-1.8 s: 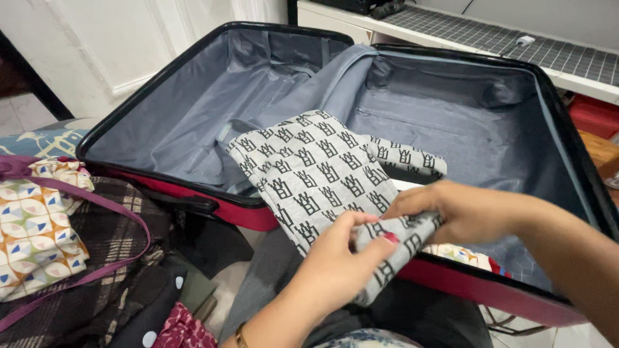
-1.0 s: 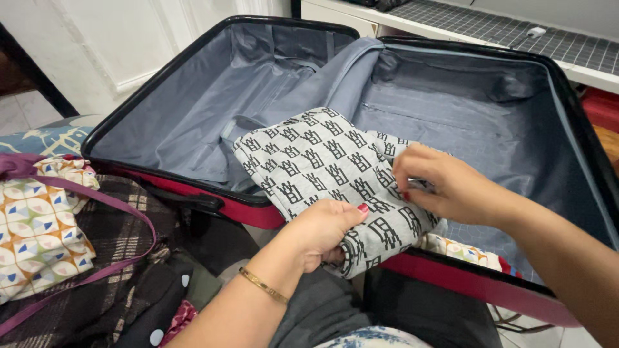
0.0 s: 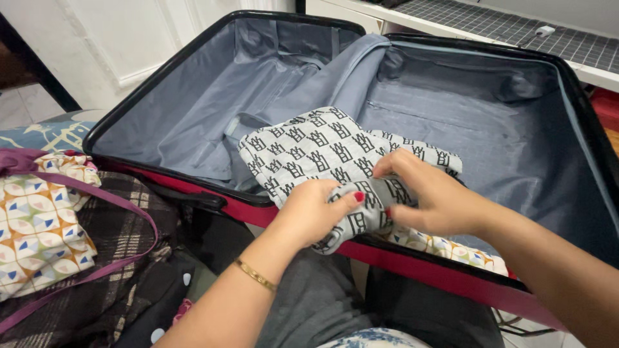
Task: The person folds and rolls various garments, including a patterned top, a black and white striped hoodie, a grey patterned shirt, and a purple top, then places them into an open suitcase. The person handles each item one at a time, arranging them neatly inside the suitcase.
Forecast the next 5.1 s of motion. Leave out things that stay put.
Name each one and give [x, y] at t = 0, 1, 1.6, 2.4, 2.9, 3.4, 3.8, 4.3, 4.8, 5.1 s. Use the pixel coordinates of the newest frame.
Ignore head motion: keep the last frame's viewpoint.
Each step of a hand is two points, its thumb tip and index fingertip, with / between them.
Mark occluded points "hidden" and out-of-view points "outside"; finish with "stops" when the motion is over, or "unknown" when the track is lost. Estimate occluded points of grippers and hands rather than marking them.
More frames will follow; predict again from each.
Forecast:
grey garment with black monogram pattern: [324, 174] [306, 164] [312, 156] [301, 170] [300, 170] [303, 170] [294, 155] [308, 157] [381, 131] [448, 88]
left hand: [358, 201]/[347, 201] [339, 191]/[324, 184] [330, 176]/[310, 157] [316, 188]/[315, 185] [316, 189]/[289, 163] [298, 167]/[278, 161] [257, 140]/[246, 147] [307, 147]/[281, 126] [357, 121]/[359, 104] [407, 178]/[392, 131]
right hand: [397, 212]/[378, 177] [369, 190]/[340, 160] [377, 171]/[339, 152] [359, 205]/[329, 152] [361, 201]/[342, 177] [354, 203]/[330, 156] [331, 185]/[319, 144] [329, 162]/[310, 152] [380, 144]/[364, 117] [447, 98]/[443, 75]

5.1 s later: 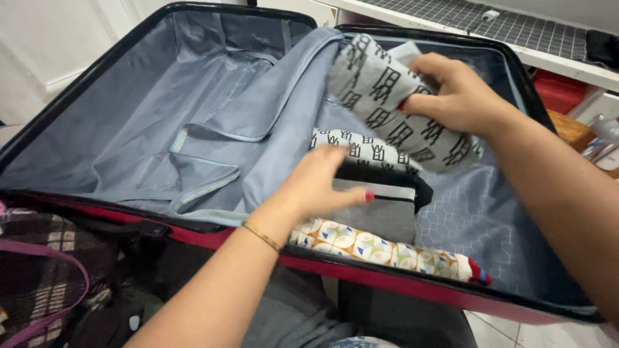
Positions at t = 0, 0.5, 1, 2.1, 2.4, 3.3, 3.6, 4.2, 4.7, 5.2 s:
grey garment with black monogram pattern: [401, 106] [364, 114] [361, 131] [344, 129] [341, 123] [375, 131] stops
left hand: [370, 196]/[351, 144] [361, 223]/[351, 165] [358, 224]/[350, 165] [365, 215]/[351, 166] [362, 209]/[352, 158] [311, 206]/[296, 161] [195, 213]/[162, 167] outside outside outside
right hand: [405, 106]/[400, 80] [372, 129]/[367, 109] [365, 136]/[362, 128] [344, 127]/[341, 120] [346, 123]/[346, 110] [308, 91]/[315, 81] [190, 116]/[194, 100] outside outside outside

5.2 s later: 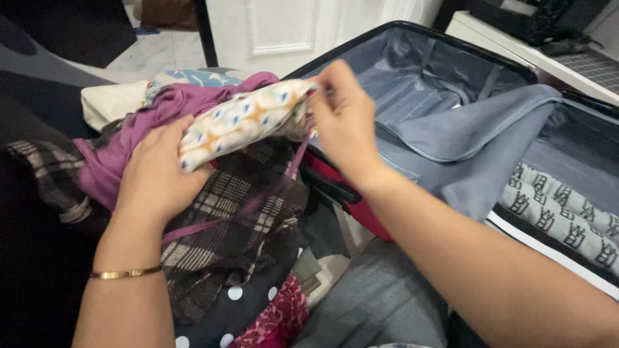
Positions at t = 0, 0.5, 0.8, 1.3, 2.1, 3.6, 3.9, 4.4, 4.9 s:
cream geometric-print top with red and blue trim: [250, 118] [335, 92] [481, 123] [490, 212] [506, 211] [522, 211] [507, 215] [513, 213] [509, 223]
left hand: [209, 166]/[193, 122] [328, 62]/[323, 49] [356, 88]/[383, 108] [439, 207]/[415, 171] [455, 214]/[418, 185] [464, 194]/[476, 181] [445, 172]/[451, 165] [449, 184]/[458, 156] [455, 191]/[421, 159]
right hand: [310, 90]/[313, 90] [372, 108]/[377, 67] [557, 91]/[525, 71] [523, 211]/[553, 184] outside [538, 238]/[538, 232] outside [551, 189]/[563, 186] [512, 184]/[499, 169]

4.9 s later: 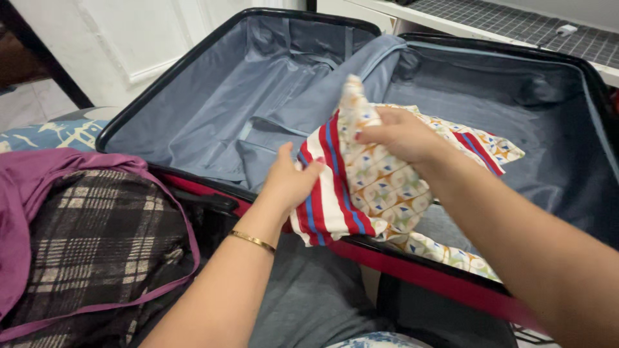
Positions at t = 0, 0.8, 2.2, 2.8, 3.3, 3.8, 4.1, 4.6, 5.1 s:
cream geometric-print top with red and blue trim: [382, 169] [327, 177] [345, 171] [335, 176] [323, 178] [334, 181] [340, 178] [360, 166] [350, 167]
left hand: [322, 161]/[288, 141] [161, 238]/[149, 221] [198, 199]/[216, 195] [186, 195]/[190, 178] [152, 174]/[192, 151] [240, 179]/[234, 182] [284, 186]/[253, 182] [256, 266]/[268, 210] [261, 156]/[257, 126]
right hand: [357, 138]/[348, 127] [421, 132]/[438, 119] [244, 178]/[245, 171] [208, 224]/[206, 185] [186, 212]/[189, 161] [322, 147]/[307, 138] [330, 145]/[312, 113] [295, 226]/[285, 200] [359, 179]/[368, 182]

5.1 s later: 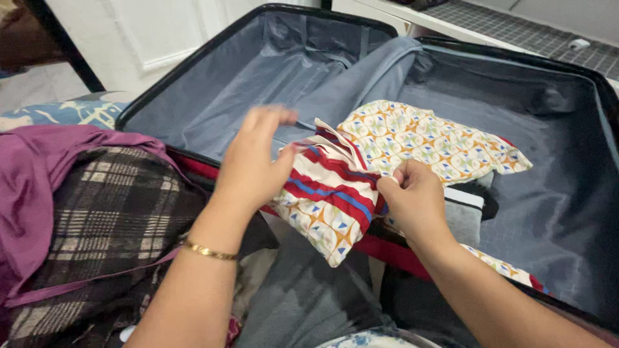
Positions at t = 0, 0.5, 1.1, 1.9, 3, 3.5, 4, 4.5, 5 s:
cream geometric-print top with red and blue trim: [377, 164] [389, 158] [395, 162] [395, 146] [400, 157] [409, 150] [415, 150] [434, 146] [436, 144]
left hand: [295, 145]/[294, 115] [303, 159]/[296, 154] [342, 153]/[332, 148] [345, 131]/[359, 123] [343, 100]/[346, 106] [343, 119]/[330, 109] [370, 131]/[372, 114] [385, 122]/[370, 114] [386, 120]/[351, 96]
right hand: [382, 178]/[391, 181] [348, 176]/[354, 161] [332, 211]/[360, 197] [366, 164]/[392, 132] [394, 168]/[389, 167] [354, 184]/[370, 163] [397, 162]/[389, 163] [372, 174]/[393, 151] [392, 166]/[401, 137]

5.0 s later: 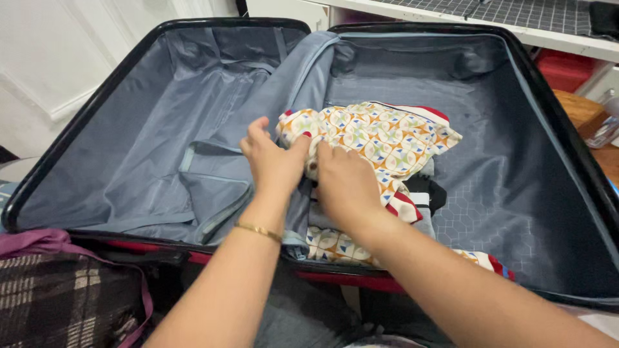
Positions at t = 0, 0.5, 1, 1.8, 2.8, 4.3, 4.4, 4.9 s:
cream geometric-print top with red and blue trim: [363, 150] [362, 148] [365, 158] [371, 131] [366, 148] [367, 147] [370, 145] [397, 155]
left hand: [305, 137]/[262, 119] [335, 135]/[350, 141] [340, 143]/[345, 145] [361, 127]/[361, 135] [349, 144]/[333, 144] [360, 125]/[351, 114] [362, 124]/[353, 114] [384, 142]/[383, 139]
right hand: [324, 186]/[325, 153] [347, 149]/[350, 128] [357, 145]/[351, 152] [353, 165]/[360, 152] [379, 160]/[379, 130] [373, 147]/[364, 131] [371, 148]/[365, 128] [398, 164]/[392, 133]

